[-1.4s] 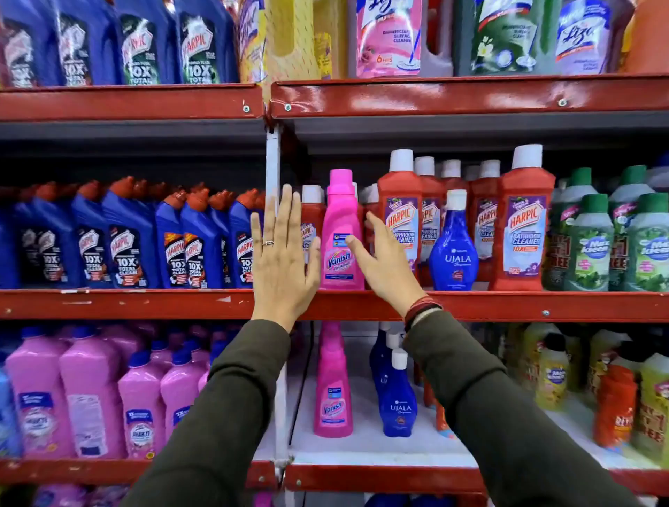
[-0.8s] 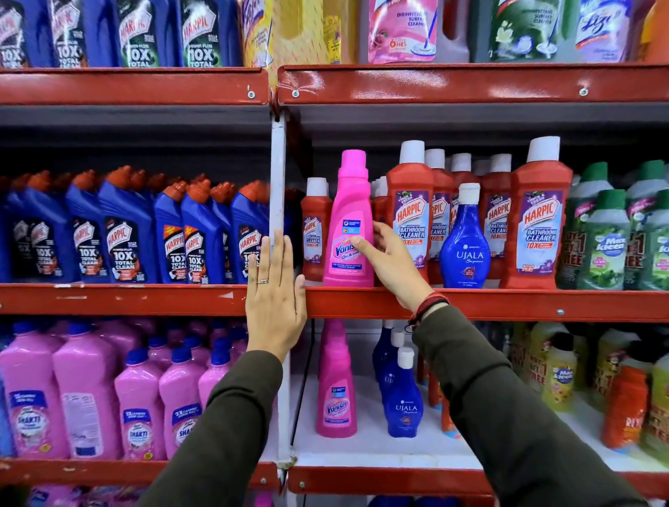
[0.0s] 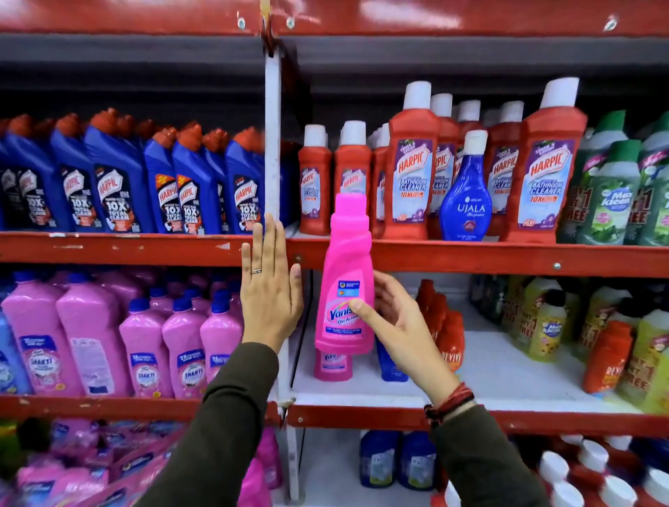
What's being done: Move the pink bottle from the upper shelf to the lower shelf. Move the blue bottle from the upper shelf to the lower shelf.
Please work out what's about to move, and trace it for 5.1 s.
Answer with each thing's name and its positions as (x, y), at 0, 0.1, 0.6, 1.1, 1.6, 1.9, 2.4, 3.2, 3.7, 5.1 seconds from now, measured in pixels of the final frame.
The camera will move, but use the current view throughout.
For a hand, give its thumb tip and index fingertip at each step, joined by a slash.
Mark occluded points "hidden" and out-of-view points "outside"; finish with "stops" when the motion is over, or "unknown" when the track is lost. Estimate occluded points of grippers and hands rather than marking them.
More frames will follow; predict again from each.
pink Vanish bottle: (346, 277) (342, 311) (335, 348) stops
blue Ujala bottle with white cap: (466, 190) (466, 190) (466, 190) (466, 190) (466, 190) (466, 190) (466, 190) (480, 174) (441, 283) (402, 367)
left hand: (290, 261)/(272, 223) (292, 289)/(274, 253) (301, 377)/(282, 343) (302, 378)/(280, 346) (309, 375)/(283, 343) (357, 305)/(336, 269) (387, 234)/(369, 196) (388, 237)/(373, 199) (371, 286)/(360, 247) (356, 380)/(338, 347)
right hand: (354, 303)/(359, 276) (350, 333)/(354, 306) (341, 371)/(348, 348) (335, 369)/(342, 347) (367, 355)/(374, 330) (412, 312)/(430, 281) (482, 197)/(495, 174) (490, 180)/(494, 159) (450, 293)/(449, 262) (409, 376)/(410, 348)

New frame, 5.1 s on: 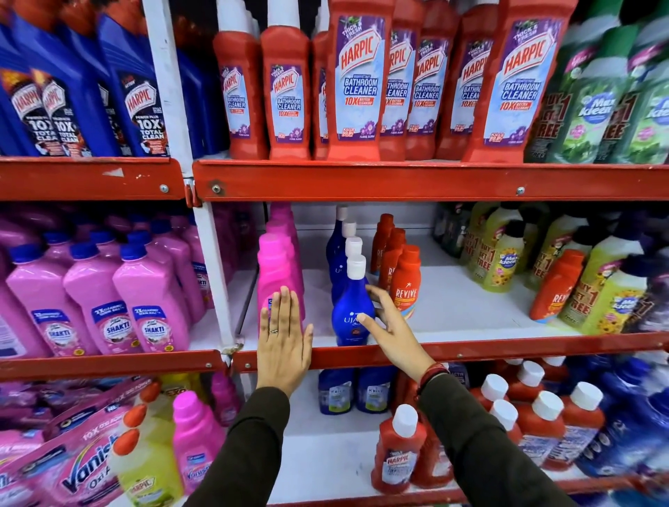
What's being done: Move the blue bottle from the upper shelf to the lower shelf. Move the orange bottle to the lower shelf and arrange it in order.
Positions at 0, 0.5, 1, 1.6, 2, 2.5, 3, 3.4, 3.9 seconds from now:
orange Revive bottle: (556, 285) (556, 285) (563, 280) (553, 287) (502, 279) (425, 304) (424, 306) (428, 309) (422, 304)
left hand: (303, 322)/(282, 289) (354, 330)/(337, 293) (369, 322)/(352, 291) (369, 326)/(354, 292) (368, 324)/(353, 291) (365, 325)/(349, 292) (368, 329)/(353, 292) (427, 346)/(413, 305) (410, 307)/(401, 299)
right hand: (360, 314)/(362, 286) (405, 311)/(414, 284) (549, 283)/(581, 268) (557, 270)/(574, 261) (506, 259)/(522, 249) (416, 284)/(438, 274) (409, 288)/(435, 276) (461, 300)/(440, 293) (443, 311)/(424, 304)

